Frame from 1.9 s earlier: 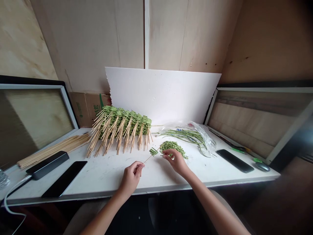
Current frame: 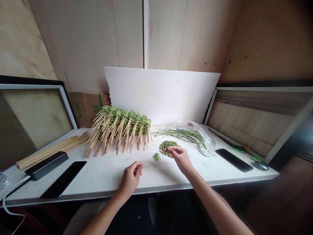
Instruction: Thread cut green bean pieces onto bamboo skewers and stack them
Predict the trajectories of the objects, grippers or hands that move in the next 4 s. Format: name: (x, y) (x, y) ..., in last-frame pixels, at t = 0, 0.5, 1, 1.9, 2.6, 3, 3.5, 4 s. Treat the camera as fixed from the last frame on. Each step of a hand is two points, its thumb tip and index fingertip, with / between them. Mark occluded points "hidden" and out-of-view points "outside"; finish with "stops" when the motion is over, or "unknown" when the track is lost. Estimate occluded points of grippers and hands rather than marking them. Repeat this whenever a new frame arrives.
bamboo skewer with green bean pieces: (153, 159) (153, 159) (153, 160) (153, 161) (152, 161) (153, 158) (144, 163) (145, 163)
short green bean piece: (166, 150) (165, 150) (165, 150) (162, 152) (158, 157) hidden hidden hidden
left hand: (143, 166)/(143, 168) (142, 166)/(143, 168) (143, 166)/(143, 169) (142, 167)/(143, 170) (142, 166)/(143, 169) (141, 165)/(142, 168) (133, 162)/(134, 167) (133, 163)/(134, 167)
right hand: (168, 148)/(166, 149) (168, 148)/(166, 149) (167, 148)/(165, 150) (165, 150)/(162, 151) (159, 155)/(158, 157) (172, 146)/(166, 148) (183, 140)/(180, 139) (178, 130)/(178, 130)

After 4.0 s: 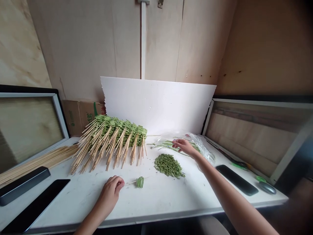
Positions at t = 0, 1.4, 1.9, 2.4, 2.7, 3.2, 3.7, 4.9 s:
long green bean: hidden hidden hidden (179, 134) (186, 120) (196, 94) (181, 123) (155, 163)
left hand: (123, 182)/(123, 187) (123, 181)/(124, 187) (122, 181)/(123, 188) (123, 181)/(123, 188) (123, 181)/(124, 188) (122, 181)/(124, 187) (122, 181)/(123, 187) (126, 163)/(130, 168)

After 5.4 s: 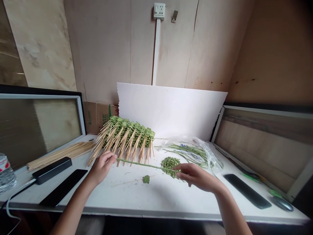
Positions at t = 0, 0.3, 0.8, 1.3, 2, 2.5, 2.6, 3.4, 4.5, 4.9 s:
long green bean: (149, 166) (140, 178) (121, 175) (133, 170) (129, 175) (121, 178) stops
left hand: (117, 155)/(113, 164) (119, 165)/(115, 172) (143, 172)/(147, 167) (143, 168)/(145, 171) (147, 172)/(149, 171) (150, 175)/(152, 175) (152, 177)/(152, 177) (150, 175)/(149, 180) (151, 176)/(150, 188) (151, 173)/(152, 177)
right hand: (177, 174)/(173, 173) (169, 177)/(169, 182) (154, 178)/(149, 174) (154, 177)/(153, 170) (156, 175)/(153, 168) (155, 177)/(153, 175) (155, 177)/(153, 176) (154, 180)/(150, 177) (152, 178)/(151, 183) (148, 184)/(148, 174)

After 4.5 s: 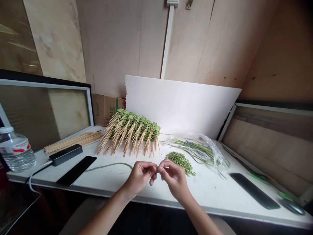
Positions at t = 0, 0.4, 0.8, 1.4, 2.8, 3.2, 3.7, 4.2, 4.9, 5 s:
green bean end piece: hidden hidden hidden hidden hidden hidden hidden (159, 164) (172, 151) (176, 151)
left hand: (159, 166)/(157, 177) (159, 163)/(159, 168) (161, 166)/(160, 169) (162, 170)/(161, 171) (160, 165)/(163, 171) (159, 164)/(161, 172) (161, 165)/(161, 171) (159, 166)/(159, 177) (154, 161)/(156, 170) (154, 161)/(156, 169)
right hand: (159, 168)/(158, 172) (155, 174)/(156, 164) (158, 171)/(157, 165) (161, 169)/(159, 166) (163, 164)/(162, 171) (161, 166)/(159, 169) (163, 164)/(161, 169) (160, 164)/(160, 175) (173, 153)/(172, 156) (176, 152)/(177, 153)

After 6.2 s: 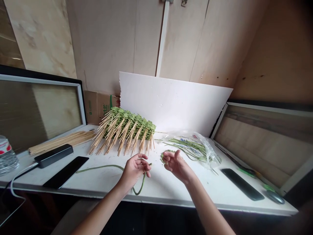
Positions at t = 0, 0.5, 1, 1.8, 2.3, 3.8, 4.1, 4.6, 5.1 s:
short green bean piece: hidden hidden hidden hidden (158, 162) (163, 177) stops
left hand: (153, 165)/(148, 159) (154, 165)/(148, 158) (155, 167)/(151, 160) (153, 166)/(154, 166) (147, 170)/(152, 174) (151, 167)/(150, 168) (152, 167)/(146, 167) (144, 159)/(148, 166) (152, 166)/(151, 167)
right hand: (178, 149)/(163, 154) (173, 154)/(151, 159) (155, 162)/(154, 161) (157, 165)/(155, 165) (158, 168)/(158, 171) (159, 165)/(159, 163) (158, 166)/(158, 165) (158, 165)/(158, 165) (154, 168)/(154, 167)

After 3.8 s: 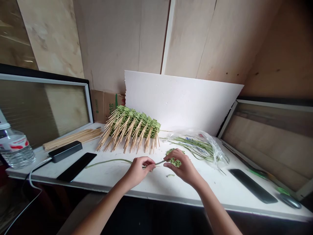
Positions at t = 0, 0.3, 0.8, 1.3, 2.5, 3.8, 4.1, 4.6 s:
left hand: (157, 165)/(156, 165) (158, 165)/(152, 164) (150, 157)/(154, 164) (158, 164)/(157, 165) (158, 168)/(159, 173) (159, 167)/(153, 158) (157, 166)/(157, 166) (157, 166)/(159, 165)
right hand: (165, 163)/(165, 162) (164, 164)/(164, 163) (164, 163)/(164, 163) (161, 166)/(160, 165) (160, 166)/(160, 170) (161, 170)/(159, 165) (165, 161)/(164, 161) (161, 164)/(159, 166)

